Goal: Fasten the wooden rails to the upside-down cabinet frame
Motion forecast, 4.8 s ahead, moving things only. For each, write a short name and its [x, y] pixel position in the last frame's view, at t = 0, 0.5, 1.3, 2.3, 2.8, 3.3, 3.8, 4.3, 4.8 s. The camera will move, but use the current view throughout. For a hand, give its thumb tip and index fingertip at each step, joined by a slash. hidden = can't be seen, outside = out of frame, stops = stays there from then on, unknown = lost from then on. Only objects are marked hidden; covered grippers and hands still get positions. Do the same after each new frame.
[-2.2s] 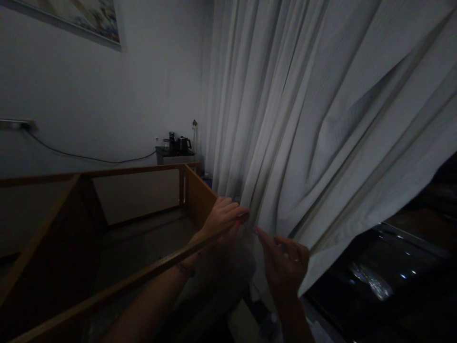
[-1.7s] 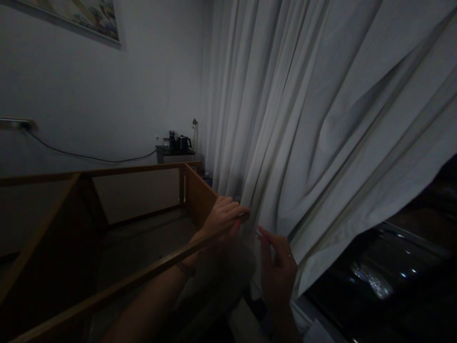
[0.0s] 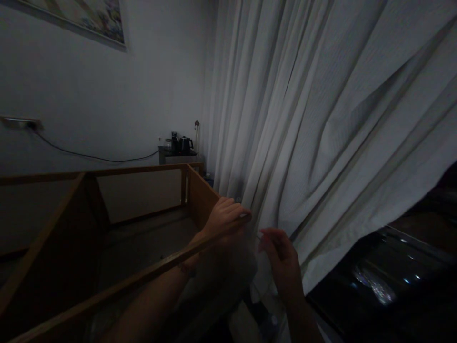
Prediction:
right hand: [263, 237]/[259, 233] [260, 238]/[255, 252] [257, 254]/[252, 236] [260, 243]/[257, 232] [265, 235]/[258, 226] [264, 238]/[260, 246] [265, 239]/[263, 233] [262, 232]/[250, 250] [274, 238]/[261, 230]

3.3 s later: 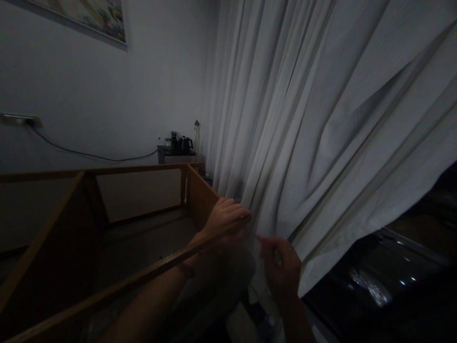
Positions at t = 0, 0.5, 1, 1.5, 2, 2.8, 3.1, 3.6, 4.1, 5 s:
right hand: [263, 238]/[259, 246] [264, 240]/[262, 234] [261, 232]/[249, 251] [273, 238]/[260, 230] [265, 243]/[256, 234] [266, 234]/[262, 225] [261, 243]/[258, 244] [256, 240]/[248, 242] [254, 240]/[256, 247] [256, 240]/[258, 243]

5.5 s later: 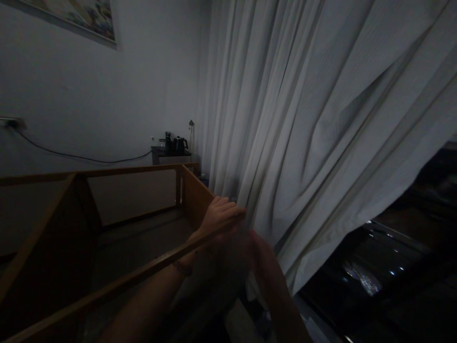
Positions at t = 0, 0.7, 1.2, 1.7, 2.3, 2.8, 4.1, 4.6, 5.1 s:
left hand: [241, 222]/[243, 217] [240, 222]/[243, 208] [241, 219]/[243, 210] [240, 223]/[242, 212] [237, 225]/[238, 220] [237, 224]/[233, 222] stops
right hand: [252, 230]/[241, 249] [256, 224]/[253, 243] [252, 234]/[251, 229] [250, 233]/[245, 245] [253, 229]/[243, 251] [255, 229]/[261, 252] [250, 237]/[239, 223] [249, 238]/[251, 223] [256, 237]/[249, 228]

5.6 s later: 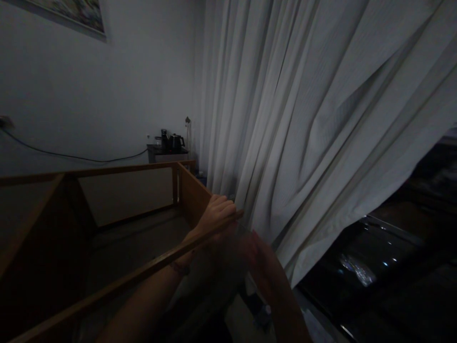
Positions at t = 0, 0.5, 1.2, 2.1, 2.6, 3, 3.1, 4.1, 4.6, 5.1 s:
right hand: [254, 231]/[246, 254] [253, 231]/[248, 231] [250, 234]/[237, 244] [252, 238]/[245, 234] [255, 235]/[247, 232] [256, 229]/[256, 230] [256, 229]/[254, 235] [250, 237]/[246, 226] [255, 235]/[247, 230] [256, 230]/[251, 228]

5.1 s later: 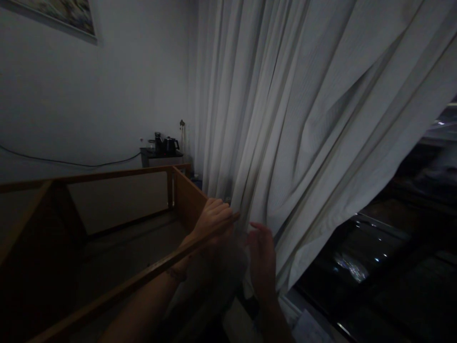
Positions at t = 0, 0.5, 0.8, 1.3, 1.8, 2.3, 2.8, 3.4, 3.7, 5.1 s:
right hand: [252, 232]/[247, 229] [252, 236]/[247, 231] [248, 241]/[243, 237] [250, 239]/[246, 230] [251, 240]/[248, 233] [251, 237]/[251, 229] [248, 248]/[245, 244] [252, 242]/[245, 231] [253, 240]/[246, 234] [249, 249]/[242, 241]

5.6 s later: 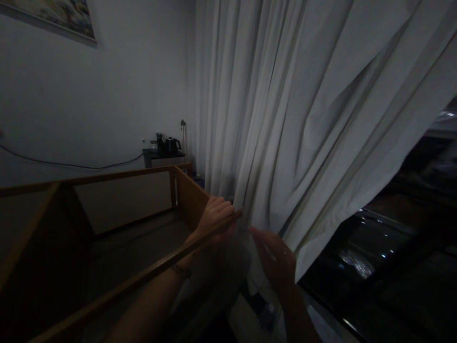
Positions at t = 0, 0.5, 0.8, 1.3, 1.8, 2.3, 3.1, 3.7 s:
left hand: [235, 221]/[230, 222] [235, 220]/[229, 222] [236, 221]/[230, 222] [235, 221]/[230, 222] [234, 221]/[230, 222] [234, 220]/[234, 214] [236, 225]/[238, 217] [237, 224]/[238, 216]
right hand: [258, 240]/[251, 230] [257, 243]/[247, 235] [252, 243]/[245, 242] [250, 247]/[243, 241] [250, 238]/[246, 239] [254, 232]/[252, 223] [250, 239]/[240, 238] [253, 229]/[244, 234]

